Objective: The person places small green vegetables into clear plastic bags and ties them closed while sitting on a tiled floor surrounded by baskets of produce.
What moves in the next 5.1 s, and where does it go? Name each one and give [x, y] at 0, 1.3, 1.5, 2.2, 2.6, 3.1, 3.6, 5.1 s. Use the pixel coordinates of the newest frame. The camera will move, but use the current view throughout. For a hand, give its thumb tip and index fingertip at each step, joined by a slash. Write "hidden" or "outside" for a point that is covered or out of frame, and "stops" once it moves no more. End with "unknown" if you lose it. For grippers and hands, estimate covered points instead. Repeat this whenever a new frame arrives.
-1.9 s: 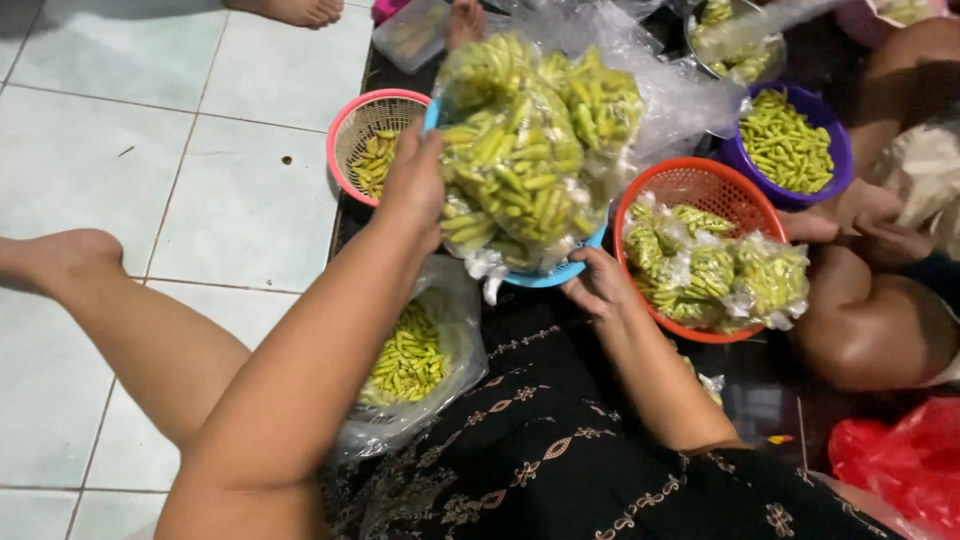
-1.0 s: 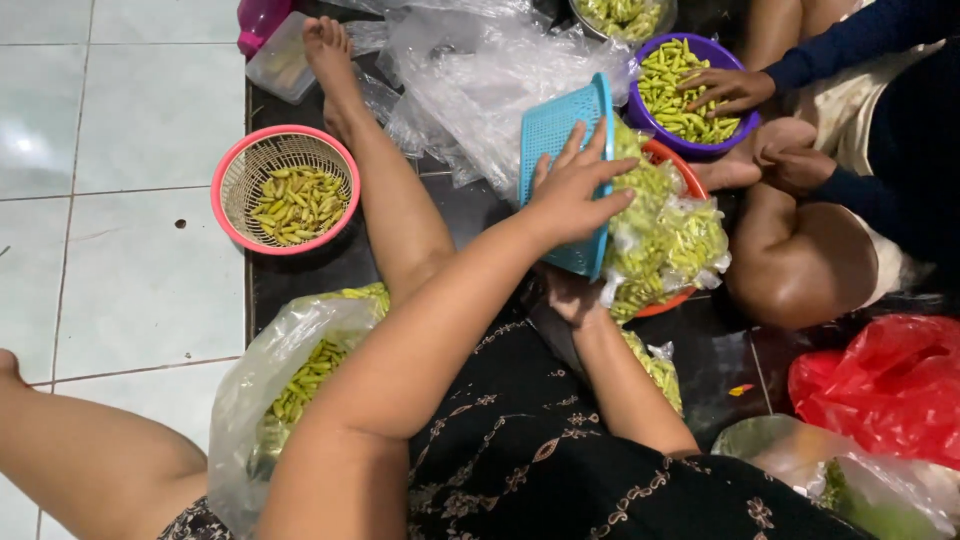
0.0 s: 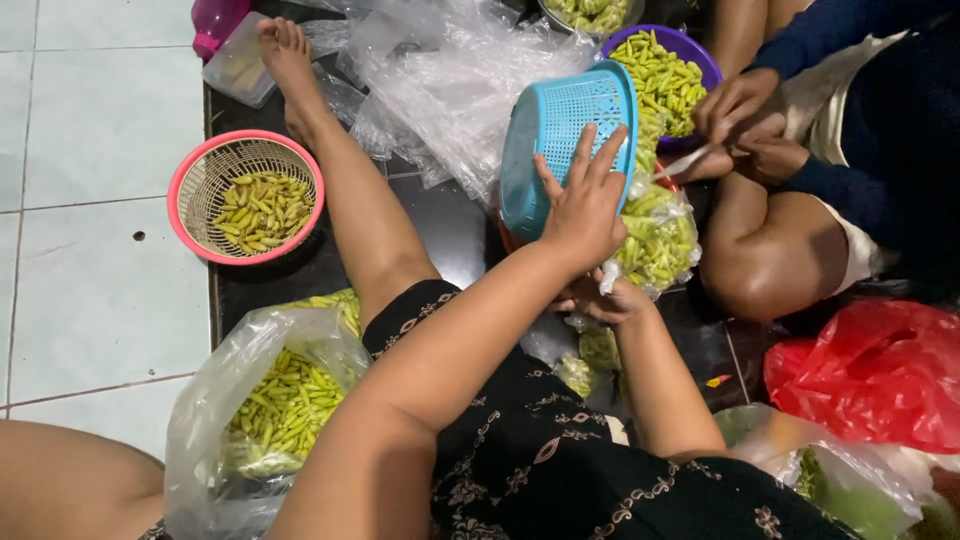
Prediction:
blue plastic basket: [570, 153] [586, 165] [603, 167] [551, 123] [537, 120] [481, 103] [482, 105] outside
bunch of bagged green chilies: [648, 218] [659, 225] [664, 241] [628, 203] [621, 202] [600, 191] [600, 204] [600, 204]
small tied packet of green chilies: hidden hidden hidden hidden hidden hidden [693, 123] [590, 201]
left hand: [610, 212]/[615, 194] [610, 232]/[618, 224] [636, 235]/[638, 232] [568, 189]/[565, 194] [544, 183]/[544, 194] [495, 161]/[484, 189] [490, 159]/[478, 186] outside
right hand: [597, 265]/[560, 267] [573, 248]/[600, 232] [577, 254]/[605, 233] [566, 258]/[589, 223] [510, 275]/[508, 249] [495, 246]/[494, 194] [678, 170]/[698, 144] [587, 204]/[616, 184]

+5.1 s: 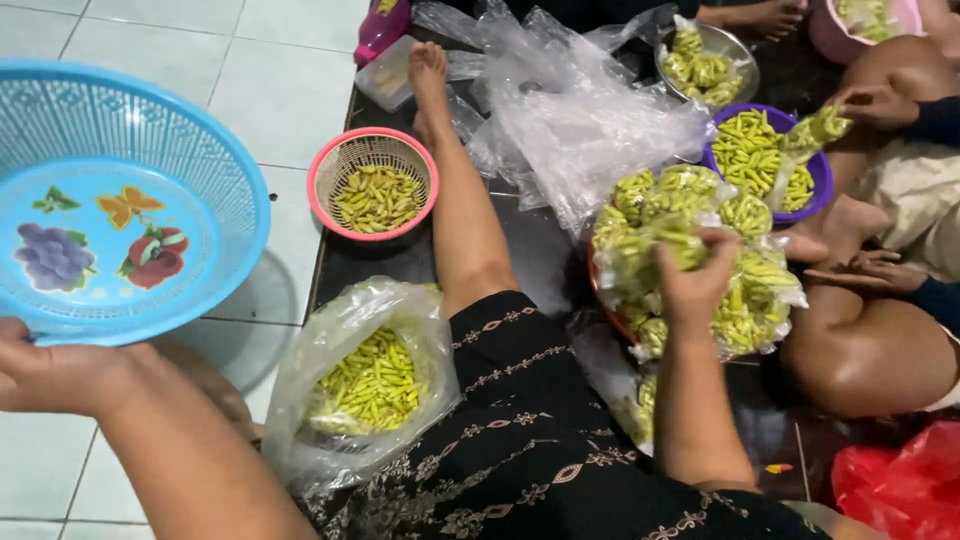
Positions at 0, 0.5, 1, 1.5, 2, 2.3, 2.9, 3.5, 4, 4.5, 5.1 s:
blue plastic basket: [102, 218] [237, 279] [221, 267] stops
small tied packet of green chilies: [667, 245] [662, 206] stops
large clear bag of loose green chilies: [365, 381] [365, 381] [365, 381] [384, 342] [370, 334] [368, 331] [370, 353] [351, 352] [360, 347] stops
small narrow clear plastic bag: [603, 368] [603, 368] [603, 368] [603, 368] [603, 368] [603, 368] [603, 368] [603, 368] [603, 368] [603, 368] [567, 362]
left hand: [16, 321]/[26, 313] [192, 334]/[187, 330] [185, 351]/[162, 349] [223, 369]/[190, 354] [278, 350]/[277, 361] [234, 350]/[241, 347] [261, 365]/[264, 370] [279, 380]/[221, 363] [196, 382]/[195, 381] [209, 377]/[208, 379] [194, 410]/[189, 405]
right hand: [660, 248]/[693, 235] [809, 244]/[882, 208] [437, 58]/[466, 32] [386, 63]/[409, 24] [427, 268]/[435, 262] [456, 243]/[449, 241] [406, 430]/[416, 415] [448, 297]/[430, 272] [615, 352]/[621, 333] [588, 329]/[586, 300] [601, 336]/[600, 315]

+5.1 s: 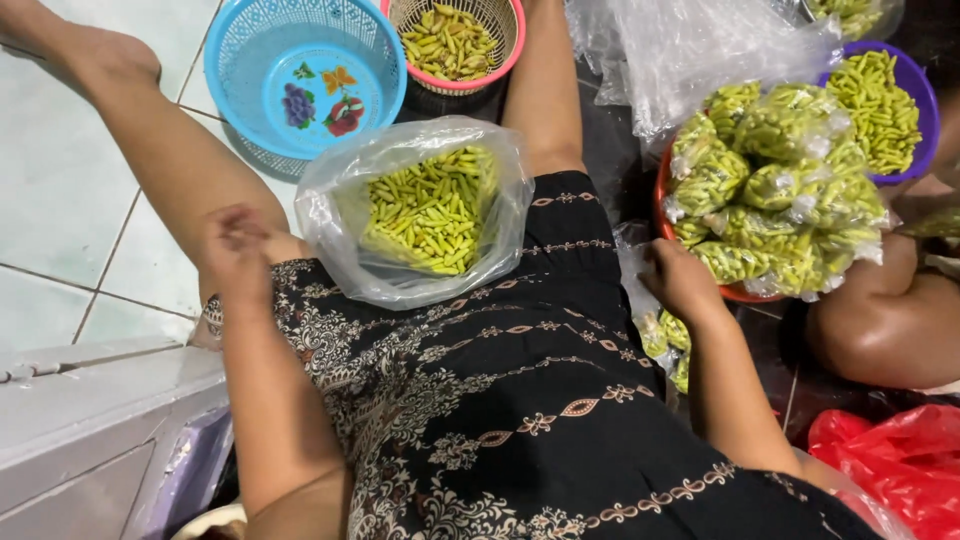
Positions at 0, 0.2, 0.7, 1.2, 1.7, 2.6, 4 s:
small narrow clear plastic bag: [636, 270] [630, 247] [636, 253] [725, 231] [687, 201] [352, 256] [439, 223]
left hand: [251, 216]/[246, 211] [357, 248]/[330, 242] [331, 241]/[316, 247] [341, 253]/[316, 247] [460, 270]/[446, 206] [316, 268]/[300, 279] [456, 261]/[454, 264]
right hand: [643, 279]/[648, 259] [628, 293]/[619, 253] [636, 280]/[626, 268] [764, 244]/[752, 243] [825, 200]/[820, 178] [539, 237]/[551, 202] [476, 235]/[473, 213]

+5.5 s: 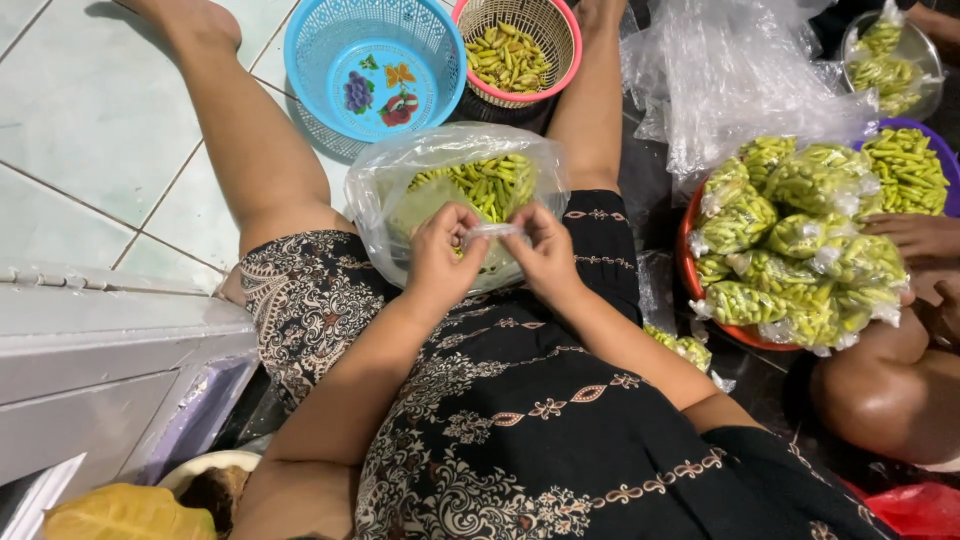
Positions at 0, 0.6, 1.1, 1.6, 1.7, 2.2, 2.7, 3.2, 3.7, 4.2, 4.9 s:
large clear bag of loose green chilies: [459, 202] [459, 202] [459, 202] [471, 212] [477, 208] [468, 212] [468, 212] [468, 212] [470, 204] [469, 180] [469, 180]
small narrow clear plastic bag: [458, 225] [483, 219] [462, 217] [419, 227] [430, 231] [439, 219] [442, 218] [432, 219] [432, 224] [437, 224] [444, 213]
handful of green chilies: hidden hidden hidden hidden hidden hidden hidden hidden hidden [481, 179] [508, 160]
left hand: [484, 238]/[475, 228] [476, 232]/[484, 243] [446, 229]/[456, 209] [381, 235]/[394, 208] [392, 238]/[408, 213] [408, 226]/[421, 201] [405, 225]/[417, 203] [397, 224]/[410, 202] [397, 229]/[410, 207] [403, 234]/[414, 211] [410, 223]/[419, 201]
right hand: [500, 236]/[512, 230] [522, 223]/[525, 198] [498, 231]/[485, 232] [475, 212]/[480, 181] [467, 218]/[476, 176] [479, 237]/[467, 174] [477, 240]/[464, 182] [480, 234]/[469, 195] [483, 161]/[478, 141] [494, 155]/[470, 151] [531, 118]/[500, 127]

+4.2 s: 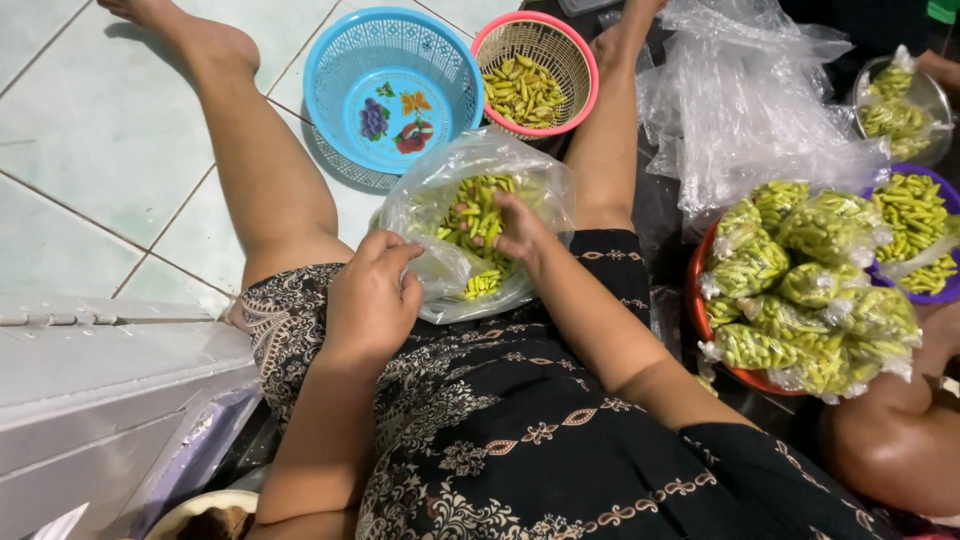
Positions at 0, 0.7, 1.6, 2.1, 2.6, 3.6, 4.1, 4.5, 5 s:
small narrow clear plastic bag: [441, 267] [449, 258] [485, 218] [485, 224] [476, 226] [426, 221] [435, 215] [436, 220] [444, 230]
handful of green chilies: [483, 214] [512, 202] [522, 180] [488, 203] [475, 223] [427, 224] [433, 220] [436, 223] [440, 233]
left hand: [407, 277]/[419, 254] [414, 267]/[424, 245] [476, 231]/[474, 207] [473, 233]/[470, 208] [463, 235]/[462, 208] [400, 230]/[403, 197] [410, 227]/[411, 196] [409, 227]/[412, 197] [410, 235]/[422, 217]
right hand: [497, 192]/[473, 187] [536, 163]/[504, 170] [530, 160]/[523, 153] [534, 191]/[499, 178] [554, 209]/[496, 230] [458, 230]/[466, 191] [452, 228]/[464, 197] [461, 242]/[467, 197] [471, 260]/[471, 214]

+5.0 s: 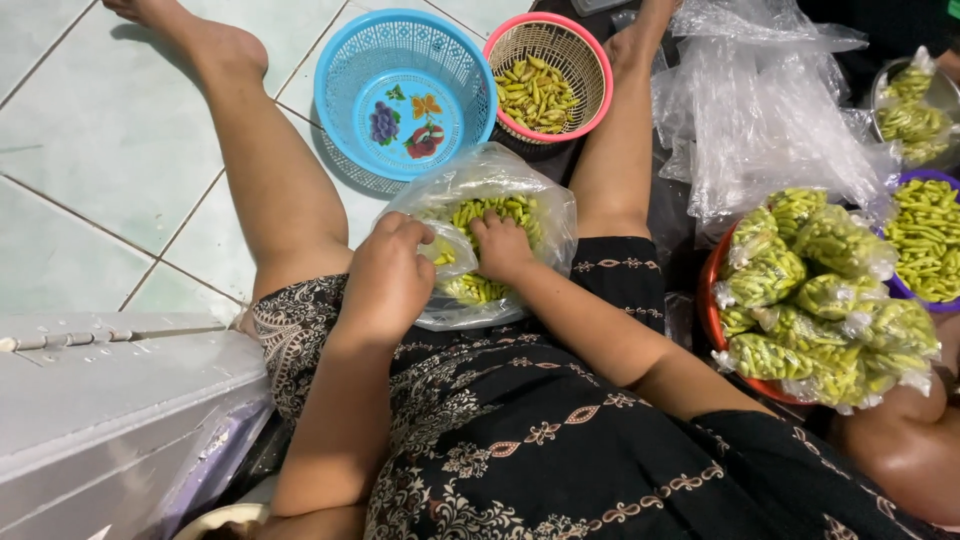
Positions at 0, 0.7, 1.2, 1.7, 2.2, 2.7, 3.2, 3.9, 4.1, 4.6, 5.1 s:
small narrow clear plastic bag: [449, 252] [449, 256] [448, 257] [476, 254] [479, 245] [478, 244] [441, 243] [447, 244] stops
handful of green chilies: hidden [496, 220] [503, 235] [514, 209] [521, 206] [486, 239] [438, 248] [443, 249] stops
left hand: [413, 257]/[426, 238] [425, 265]/[428, 241] [425, 266]/[428, 239] [469, 263]/[469, 228] [471, 261]/[471, 227] [469, 259]/[466, 227] [421, 254]/[420, 219] [427, 256]/[426, 221] stops
right hand: [475, 270]/[476, 223] [484, 240]/[487, 222] [535, 191]/[497, 201] [569, 168]/[527, 170] [565, 183]/[526, 180] [566, 198]/[500, 194] [488, 288]/[473, 223] [519, 272]/[504, 237] [519, 270]/[507, 241] [506, 284]/[498, 242] [504, 275]/[500, 243]

